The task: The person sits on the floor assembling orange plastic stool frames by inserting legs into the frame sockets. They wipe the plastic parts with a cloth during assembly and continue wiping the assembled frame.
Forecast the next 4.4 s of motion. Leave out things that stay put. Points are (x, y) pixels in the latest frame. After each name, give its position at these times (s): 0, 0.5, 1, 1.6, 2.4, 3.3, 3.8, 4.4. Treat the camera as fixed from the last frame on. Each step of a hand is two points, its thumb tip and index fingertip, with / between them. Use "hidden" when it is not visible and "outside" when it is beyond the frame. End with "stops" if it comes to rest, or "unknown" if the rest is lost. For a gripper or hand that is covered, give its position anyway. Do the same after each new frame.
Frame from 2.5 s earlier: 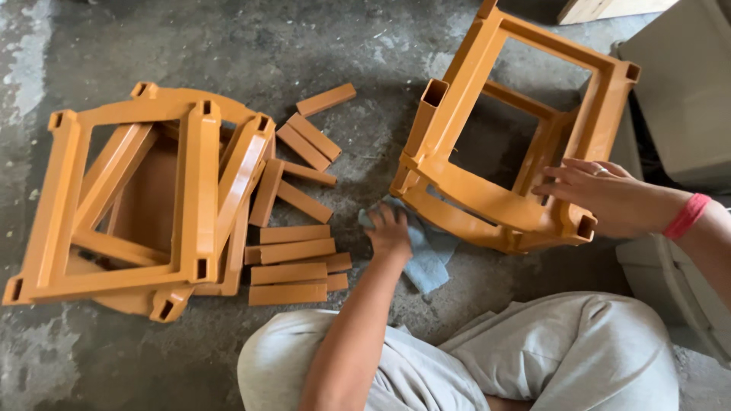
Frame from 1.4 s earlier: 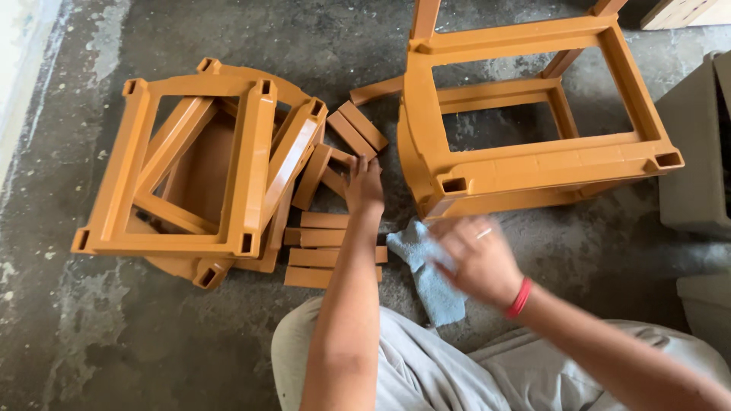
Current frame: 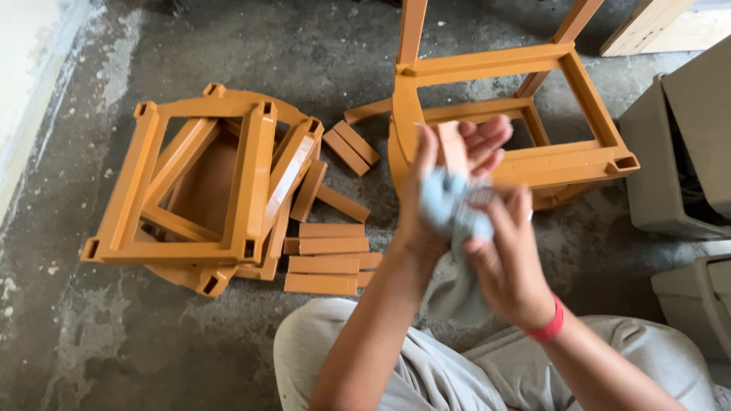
light blue cloth: (455, 228) (449, 238) (458, 234) (500, 199) (485, 292) stops
orange plastic leg tube: (453, 158) (447, 165) (434, 168) (485, 218) (509, 185) (453, 161) (450, 164) (455, 167)
left hand: (433, 131)/(477, 129) (417, 132)/(470, 140) (417, 125)/(436, 124) (457, 145)/(501, 140) (440, 141)/(464, 140) (422, 175)/(402, 156) stops
right hand: (464, 223)/(462, 185) (472, 233)/(456, 206) (462, 245)/(470, 221) (491, 160)/(487, 131) (497, 207)/(505, 163) (463, 182)/(464, 165) (460, 187)/(462, 171) (450, 188)/(454, 175)

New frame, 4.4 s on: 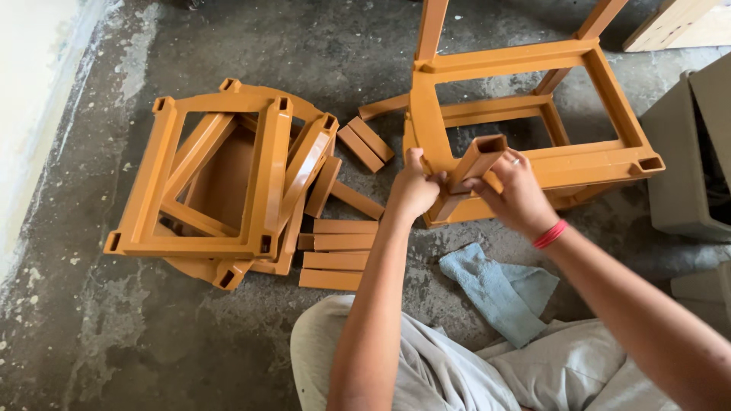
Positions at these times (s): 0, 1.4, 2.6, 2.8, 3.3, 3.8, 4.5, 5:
light blue cloth: (500, 291) (499, 288) (513, 175) (483, 196) (500, 216) (515, 198) (611, 141) (579, 169)
partly assembled orange plastic stool: (528, 120) (510, 117) stops
orange plastic leg tube: (475, 164) (436, 131) stops
orange plastic leg tube: (323, 187) (351, 171) (533, 125) (515, 98) (538, 113) (504, 124) (589, 143) (593, 129)
left hand: (440, 174)/(420, 152) (347, 183)/(334, 175) (513, 154)/(550, 144) (484, 145)/(520, 132) (503, 146)/(532, 132) (521, 145)/(517, 108) (557, 173)/(568, 134) (555, 188)/(564, 153)
right hand: (468, 185)/(472, 172) (476, 301)/(456, 261) (529, 171)/(535, 139) (502, 180)/(502, 147) (516, 194)/(531, 168) (545, 193)/(546, 161) (639, 126)/(648, 111) (602, 163)/(613, 141)

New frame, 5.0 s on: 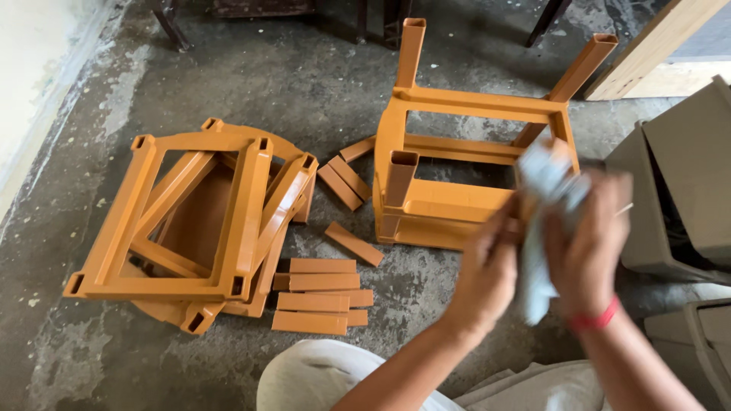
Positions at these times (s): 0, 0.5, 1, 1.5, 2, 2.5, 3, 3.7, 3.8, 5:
light blue cloth: (544, 211) (488, 322) (488, 322) (488, 322) (488, 322) (488, 322) (488, 322) (509, 287) (510, 275) (477, 269)
partly assembled orange plastic stool: (477, 162) (477, 162) (477, 162) (480, 157) (479, 157) (483, 156) (489, 150) (489, 150) (494, 148) (499, 117)
orange plastic leg tube: (541, 183) (526, 206) (669, 205) (635, 194) (622, 199) (620, 196) (601, 110) stops
left hand: (517, 233)/(525, 198) (502, 217)/(500, 190) (548, 244)/(547, 223) (479, 239)/(476, 193) (476, 240)/(474, 193) (479, 243)/(478, 191) (500, 224)/(492, 212) (494, 220)/(506, 185) (485, 226)/(499, 185) (295, 207)/(259, 178)
right hand: (560, 209)/(567, 190) (531, 275)/(561, 215) (614, 228)/(619, 202) (606, 219)/(601, 203) (592, 227)/(592, 212) (563, 227)/(583, 202) (554, 234)/(583, 216) (507, 277)/(507, 259) (514, 266)/(520, 249) (479, 249)/(462, 251)

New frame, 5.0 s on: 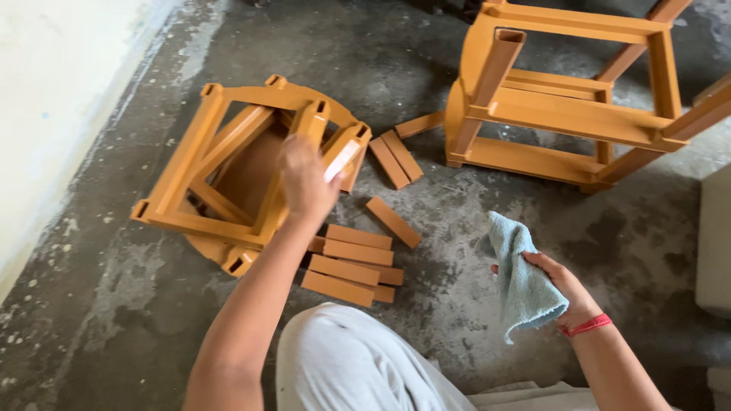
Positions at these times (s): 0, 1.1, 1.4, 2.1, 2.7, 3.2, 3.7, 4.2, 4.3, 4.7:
light blue cloth: (522, 276) (560, 335) (561, 336) (572, 313) (568, 293) (505, 287) (587, 300) (508, 286) (525, 289) (495, 285)
orange plastic rectangular frame: (234, 166) (470, 235) (511, 251) (524, 244) (509, 244) (515, 252) (505, 247) (513, 249) stops
left hand: (343, 176)/(314, 141) (459, 343)/(472, 297) (502, 353)/(518, 279) (472, 236)/(489, 258) (451, 234)/(472, 256) (451, 239)/(471, 265) stops
right hand: (528, 255)/(508, 254) (534, 381)/(529, 280) (546, 367)/(547, 300) (559, 334)/(566, 286) (586, 302)/(578, 295) (504, 308)/(499, 297) (603, 292)/(599, 299) (507, 302)/(506, 298) (526, 296)/(527, 296) (510, 296)/(507, 297)

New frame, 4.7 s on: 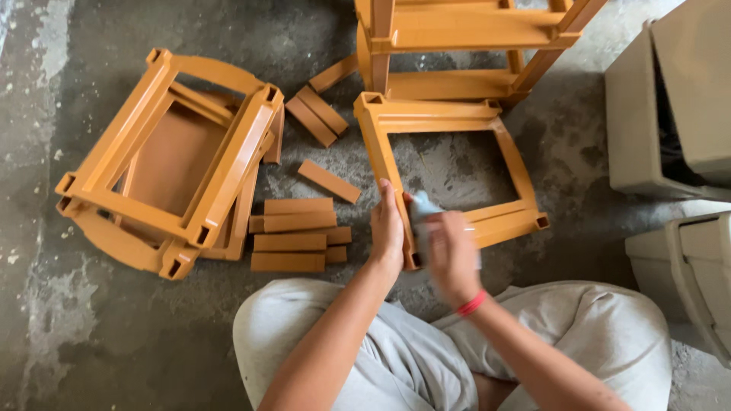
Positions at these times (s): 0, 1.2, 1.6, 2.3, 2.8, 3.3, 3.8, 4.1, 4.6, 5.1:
light blue cloth: (425, 219) (412, 232) (482, 212) (482, 206) (439, 225) (511, 210) (491, 202) (522, 221) (479, 201) (507, 205)
orange plastic rectangular frame: (449, 177) (446, 177) (444, 174) (438, 173) (440, 177) (441, 169) (441, 170) (443, 165) (437, 168) (438, 160)
left hand: (380, 182)/(407, 201) (376, 185)/(398, 192) (375, 186)/(398, 193) (372, 184)/(396, 190) (371, 189)/(395, 195) (400, 189)/(434, 206) (386, 190)/(402, 219) (389, 186)/(406, 204) (377, 189)/(396, 205) (374, 190)/(392, 189)
right hand: (441, 225)/(441, 227) (412, 251)/(409, 247) (486, 205)/(484, 206) (485, 195)/(485, 201) (446, 220)/(442, 216) (528, 188)/(523, 190) (496, 205)/(492, 202) (541, 194)/(543, 194) (495, 200)/(490, 202) (518, 196)/(513, 196)

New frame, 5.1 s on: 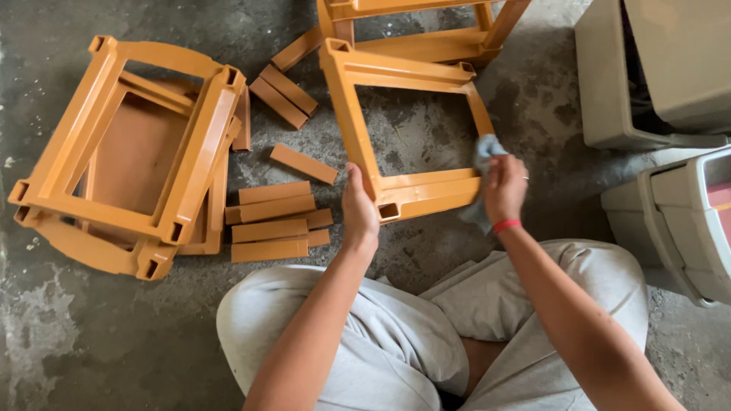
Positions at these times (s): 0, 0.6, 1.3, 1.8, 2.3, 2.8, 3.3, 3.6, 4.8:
light blue cloth: (485, 171) (458, 178) (376, 185) (461, 187) (389, 179) (435, 179) (445, 177) (455, 179) (409, 175)
orange plastic rectangular frame: (411, 131) (415, 135) (426, 137) (411, 134) (413, 134) (414, 136) (416, 139) stops
left hand: (348, 168)/(368, 166) (349, 170)/(365, 171) (348, 167)/(380, 164) (346, 169)/(369, 172) (346, 171)/(378, 179) (350, 171)/(379, 177) (350, 173)/(374, 180) (354, 170)/(376, 175) (354, 173)/(383, 180)
right hand: (495, 162)/(491, 162) (472, 164)/(468, 165) (352, 199)/(353, 187) (473, 177)/(466, 171) (399, 195)/(395, 187) (439, 180)/(431, 175) (454, 173)/(449, 171) (460, 165)/(451, 162) (419, 189)/(414, 184)

